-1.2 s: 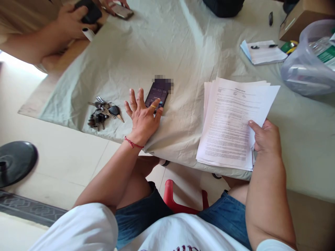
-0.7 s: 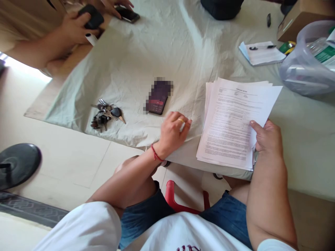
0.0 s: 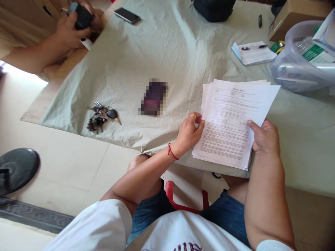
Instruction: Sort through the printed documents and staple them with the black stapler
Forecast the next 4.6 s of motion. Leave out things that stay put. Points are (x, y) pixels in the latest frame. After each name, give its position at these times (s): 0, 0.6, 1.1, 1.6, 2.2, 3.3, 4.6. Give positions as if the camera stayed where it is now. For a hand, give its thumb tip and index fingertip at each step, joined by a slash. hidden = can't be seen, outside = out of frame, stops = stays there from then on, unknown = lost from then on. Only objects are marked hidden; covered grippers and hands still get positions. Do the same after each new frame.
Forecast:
left hand: (202, 121)/(201, 121) (202, 125)/(200, 122) (200, 127)/(199, 123) (190, 119)/(193, 119) (162, 88)/(158, 87) unknown

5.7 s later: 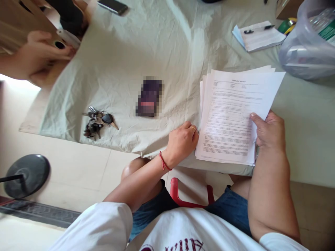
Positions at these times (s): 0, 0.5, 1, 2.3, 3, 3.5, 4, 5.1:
left hand: (194, 131)/(194, 137) (189, 131)/(193, 134) (191, 130)/(194, 133) (209, 107)/(209, 112) (203, 104)/(202, 109) (198, 107)/(195, 99) (192, 106)/(185, 94) (194, 102)/(192, 106)
right hand: (249, 114)/(252, 107) (249, 114)/(252, 107) (248, 114)/(252, 106) (246, 116)/(251, 111) (249, 115)/(252, 110) (256, 112)/(259, 106) unknown

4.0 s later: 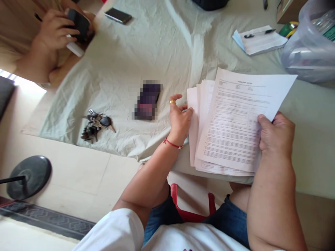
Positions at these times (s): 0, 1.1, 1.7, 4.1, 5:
stack of printed documents: (237, 121) (232, 123) (239, 122) (240, 121) (235, 129)
left hand: (191, 109)/(184, 97) (193, 105)/(191, 109) (191, 106)/(189, 108) (202, 107)/(201, 112) (205, 107)/(198, 112)

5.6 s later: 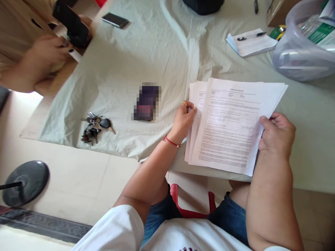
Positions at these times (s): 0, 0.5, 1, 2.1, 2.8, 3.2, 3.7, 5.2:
stack of printed documents: (232, 126) (233, 126) (235, 126) (242, 126) (242, 128) (241, 128) (239, 126) (232, 123)
left hand: (197, 109)/(192, 109) (192, 107)/(189, 108) (194, 107)/(187, 102) unknown

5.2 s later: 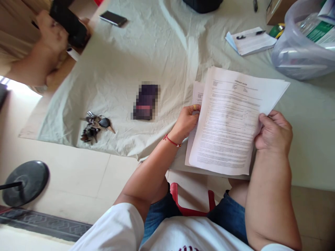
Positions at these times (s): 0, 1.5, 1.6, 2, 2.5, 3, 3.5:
stack of printed documents: (232, 122) (229, 126) (230, 126) (242, 125) (235, 129) (226, 129) (226, 132)
left hand: (209, 113)/(205, 113) (202, 109)/(195, 112) (202, 108)/(195, 112) (196, 107)/(192, 108) (197, 109)/(190, 102) (198, 106)/(199, 114) (202, 116)/(195, 118)
right hand: (259, 115)/(264, 113) (256, 116)/(259, 114) (257, 117)/(260, 114) (279, 121)/(286, 119) (266, 121)/(270, 116) (255, 120)/(257, 117) (253, 119)/(257, 118)

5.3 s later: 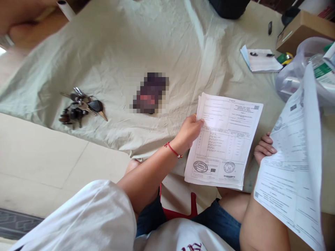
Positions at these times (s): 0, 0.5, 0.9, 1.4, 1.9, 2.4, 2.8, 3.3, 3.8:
stack of printed documents: (226, 142) (232, 141) (228, 141) (225, 141) (222, 140) (228, 124) (297, 75) (287, 80) (285, 85)
right hand: (276, 139)/(273, 135) (263, 135)/(267, 136) (262, 132)/(263, 134) (255, 130)/(257, 132) (250, 129)/(256, 126) (241, 137)/(242, 131) (283, 123)/(294, 117) (272, 132)/(276, 125) (254, 135)/(262, 124)

